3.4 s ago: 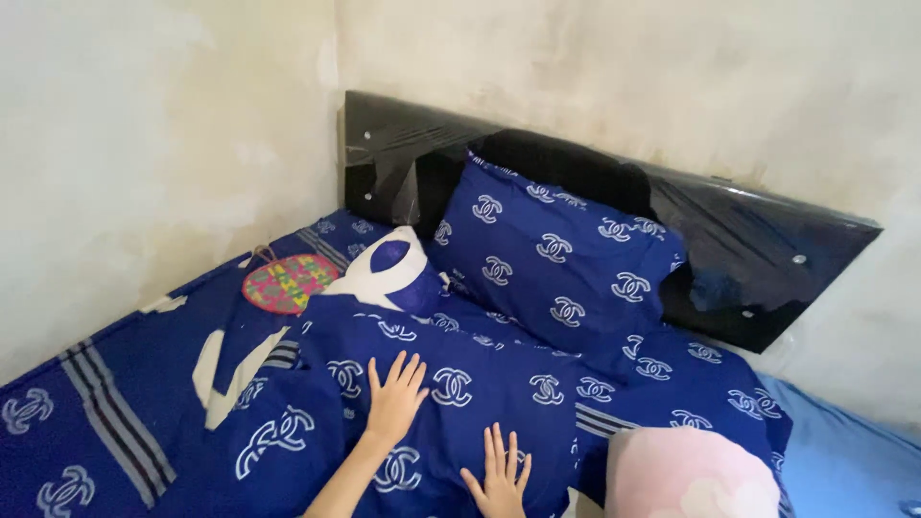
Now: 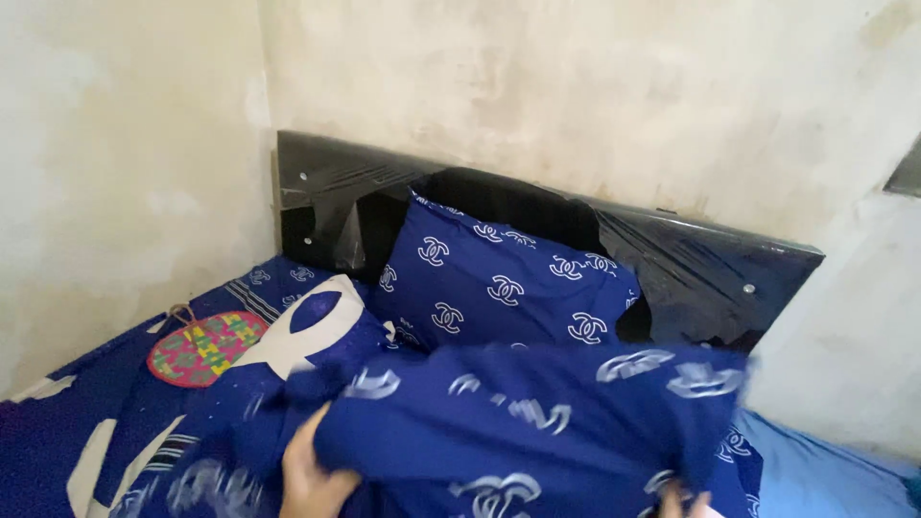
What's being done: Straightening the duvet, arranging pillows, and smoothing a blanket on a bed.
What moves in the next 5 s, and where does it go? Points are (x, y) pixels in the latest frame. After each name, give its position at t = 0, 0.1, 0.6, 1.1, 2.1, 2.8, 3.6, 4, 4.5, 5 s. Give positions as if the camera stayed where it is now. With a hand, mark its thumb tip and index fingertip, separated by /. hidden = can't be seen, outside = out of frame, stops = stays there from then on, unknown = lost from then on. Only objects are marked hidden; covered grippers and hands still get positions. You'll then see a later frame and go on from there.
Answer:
blue pillow with white logos: (525, 439) (563, 412) (562, 415) (559, 416) (572, 421) (562, 413) (545, 404) (536, 396) stops
left hand: (379, 447)/(362, 382) (403, 394)/(381, 331) (464, 350)/(449, 281) (474, 394)/(474, 335) (517, 350)/(512, 337) (524, 464)/(542, 386) (519, 413)/(534, 358) (502, 324)/(487, 277) (516, 429)/(528, 347) (515, 434)/(522, 350)
right hand: (711, 491)/(731, 482) (724, 463)/(750, 454) (629, 416)/(693, 394) (578, 415)/(594, 378) (599, 367)/(619, 338) (568, 472)/(584, 389) (563, 442)/(587, 367) (559, 444)/(585, 371) (565, 449)/(588, 372) (549, 368)/(555, 337)

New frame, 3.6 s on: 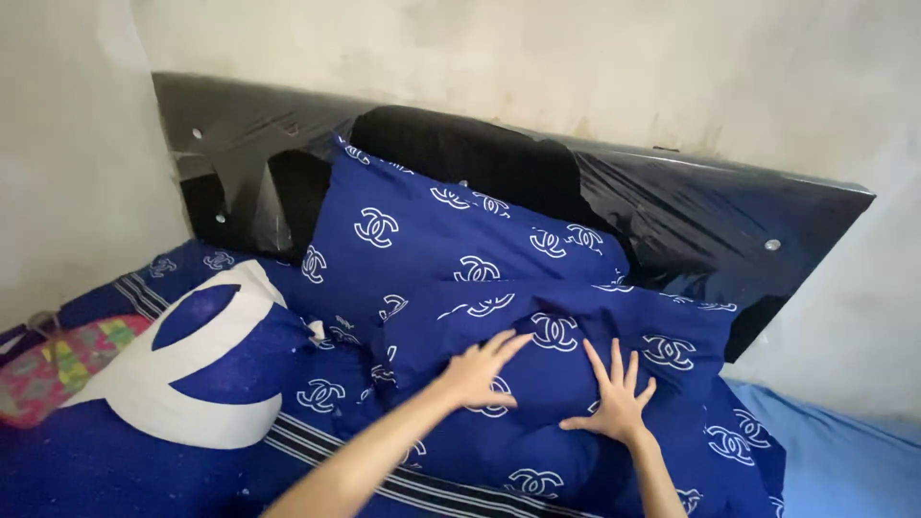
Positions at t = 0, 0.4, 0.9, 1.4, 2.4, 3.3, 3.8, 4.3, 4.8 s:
left hand: (509, 401)/(524, 336) (484, 298)/(462, 242) (507, 422)/(517, 322) (505, 428)/(510, 326) (503, 427)/(505, 323) (502, 425)/(504, 318) (507, 355)/(499, 294) (480, 348)/(457, 272) (483, 348)/(459, 271)
right hand: (562, 428)/(588, 341) (557, 431)/(585, 345) (564, 437)/(589, 347) (543, 349)/(550, 311) (521, 340)/(522, 316) (589, 357)/(625, 304) (578, 357)/(625, 307) (582, 355)/(626, 305) (520, 426)/(521, 324)

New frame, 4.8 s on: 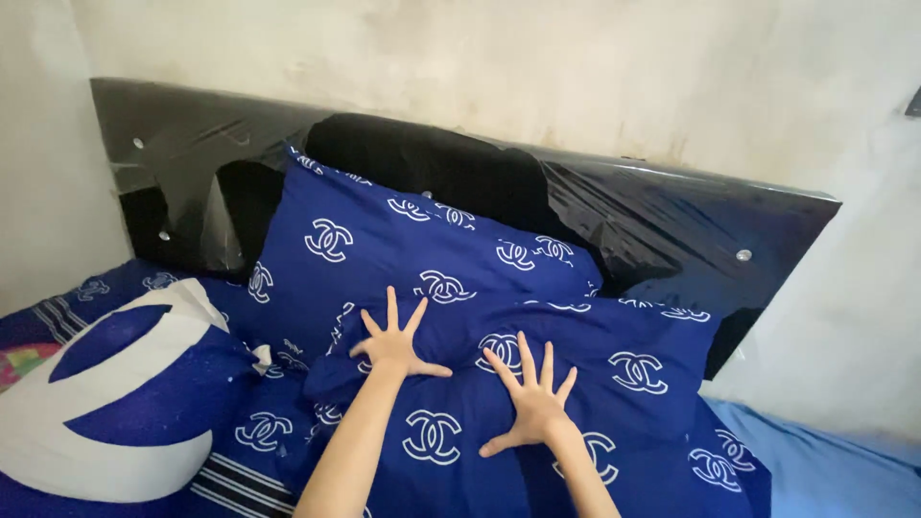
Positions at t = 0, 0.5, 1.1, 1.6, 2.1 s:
blue pillow with white logos: (507, 403) (519, 405) (522, 400) stops
left hand: (448, 378)/(424, 297) (477, 478)/(510, 371) (476, 488)/(503, 372) stops
right hand: (487, 462)/(487, 351) (493, 444)/(504, 346) (516, 388)/(522, 328) (608, 361)/(625, 334) (607, 360)/(625, 336)

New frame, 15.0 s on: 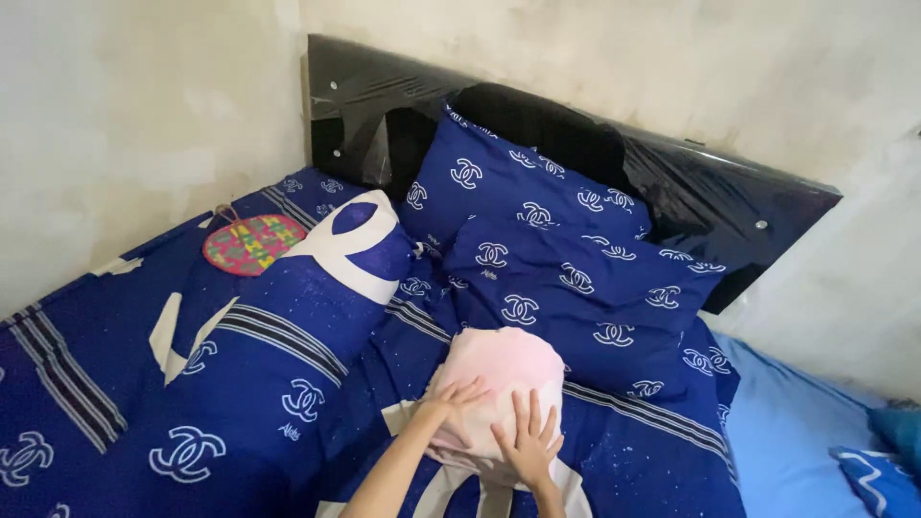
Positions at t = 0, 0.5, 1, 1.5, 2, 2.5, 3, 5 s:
blue and white bolster: (276, 353) (276, 353) (276, 353) (276, 353) (276, 353) (276, 353) (275, 344) (414, 400)
left hand: (469, 453)/(493, 389) (459, 481)/(494, 418) outside/(488, 460) (453, 487)/(456, 438) (426, 400)/(421, 375) (249, 309)/(226, 290) (282, 351)/(250, 347) (260, 453)/(227, 455)
right hand: (491, 429)/(515, 394) (492, 428)/(515, 394) (493, 422)/(510, 390) (480, 374)/(486, 349) (487, 413)/(498, 387) (486, 414)/(497, 388) (488, 411)/(496, 385) (813, 381)/(801, 334)

